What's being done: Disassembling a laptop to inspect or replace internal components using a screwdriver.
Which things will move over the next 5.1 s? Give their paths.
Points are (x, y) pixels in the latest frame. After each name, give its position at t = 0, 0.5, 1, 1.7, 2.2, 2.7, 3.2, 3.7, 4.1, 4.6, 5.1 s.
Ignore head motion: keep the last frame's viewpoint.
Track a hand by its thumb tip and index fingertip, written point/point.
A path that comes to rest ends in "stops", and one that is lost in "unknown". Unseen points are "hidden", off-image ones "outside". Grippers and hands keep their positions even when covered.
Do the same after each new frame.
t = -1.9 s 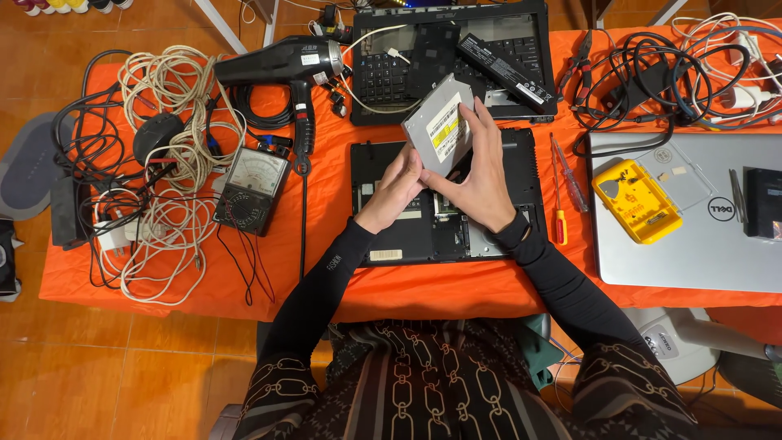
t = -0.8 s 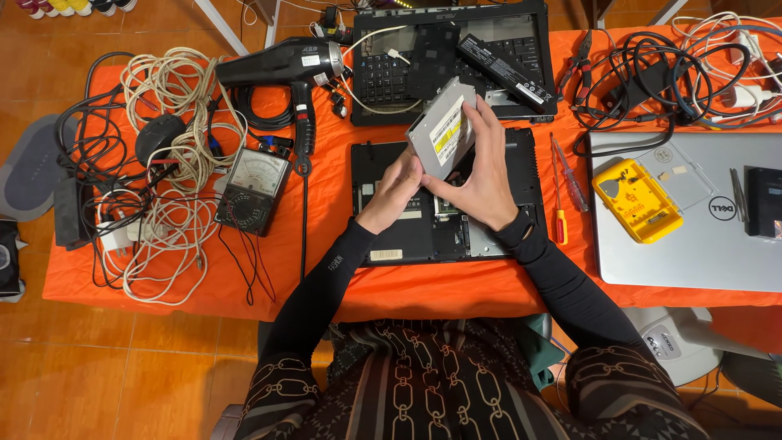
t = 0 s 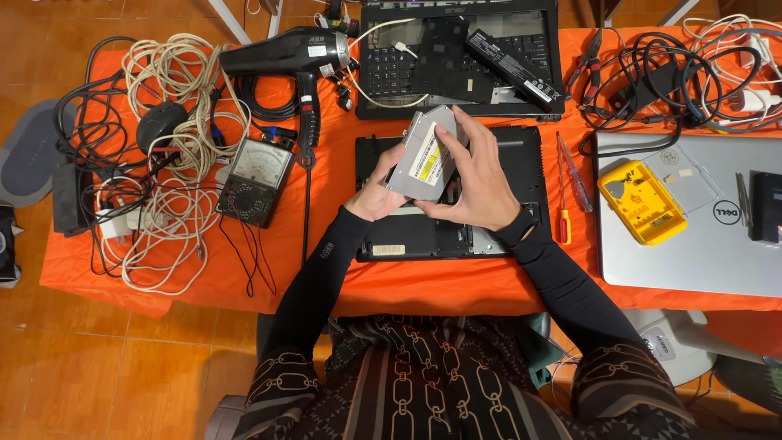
left hand: (395, 144)/(433, 137) (384, 142)/(426, 137) (395, 150)/(435, 142) (394, 152)/(435, 148) (391, 149)/(430, 139) (390, 147)/(434, 142) (384, 145)/(440, 141) (387, 143)/(435, 136) (389, 144)/(435, 136) (396, 155)/(433, 137) (398, 159)/(431, 129)

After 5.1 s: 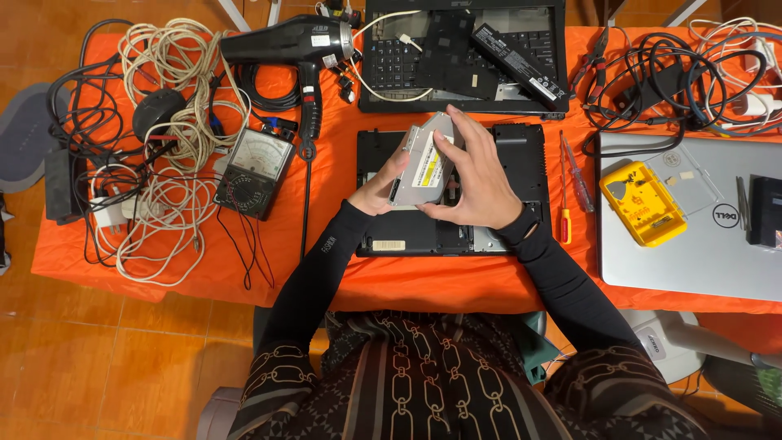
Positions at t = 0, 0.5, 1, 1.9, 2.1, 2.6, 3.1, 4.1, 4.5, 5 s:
silver optical disc drive with yellow label: (424, 161) (423, 157) (423, 154) (409, 150) (406, 148) (416, 139) (442, 110) (452, 104) (454, 100) (453, 98)
left hand: (403, 155)/(436, 125) (400, 151)/(435, 144) (389, 138)/(431, 133) (361, 127)/(410, 117) (363, 127)/(412, 117) (354, 120)/(422, 113) (426, 146)/(439, 136) (419, 133)/(432, 119) (415, 126)/(429, 106) (416, 128)/(423, 104)
right hand: (422, 204)/(435, 134) (423, 205)/(435, 128) (423, 207)/(435, 123) (416, 205)/(438, 119) (412, 204)/(436, 120) (419, 198)/(455, 109) (429, 171)/(489, 93) (485, 124)/(467, 115) (484, 127)/(467, 116) (472, 134)/(465, 118)

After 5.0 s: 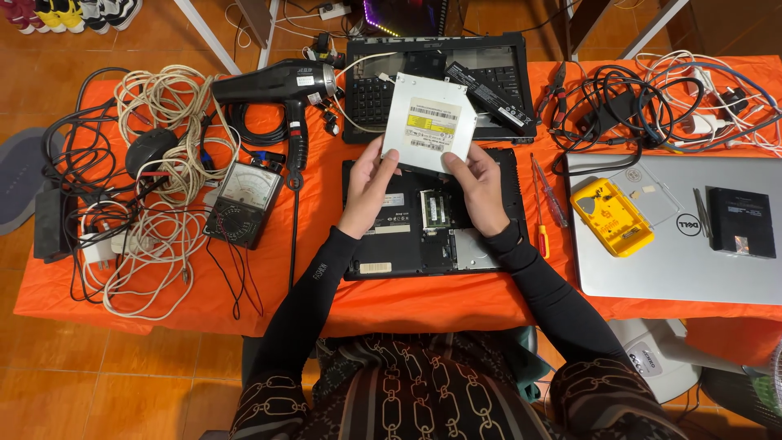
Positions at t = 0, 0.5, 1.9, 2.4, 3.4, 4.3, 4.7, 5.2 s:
silver optical disc drive with yellow label: (429, 125) (425, 137) (431, 145) stops
left hand: (396, 153)/(402, 131) (386, 150)/(392, 127) (437, 201)/(393, 124) stops

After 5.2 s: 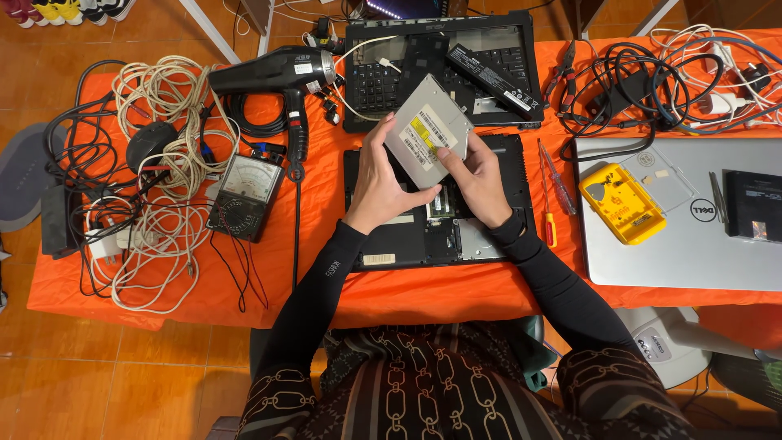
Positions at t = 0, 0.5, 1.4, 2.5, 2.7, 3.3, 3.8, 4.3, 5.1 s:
left hand: (437, 188)/(391, 118) (437, 187)/(391, 119) (436, 187)/(390, 119) (411, 148)/(410, 127) (408, 147)/(413, 133) (406, 148)/(412, 137) stops
right hand: (443, 153)/(440, 132) (442, 153)/(439, 132) (442, 152)/(439, 132) (458, 140)/(446, 129) (456, 141)/(445, 133) (454, 142)/(444, 135) (453, 143)/(442, 134) (452, 144)/(442, 134) (448, 147)/(439, 137)

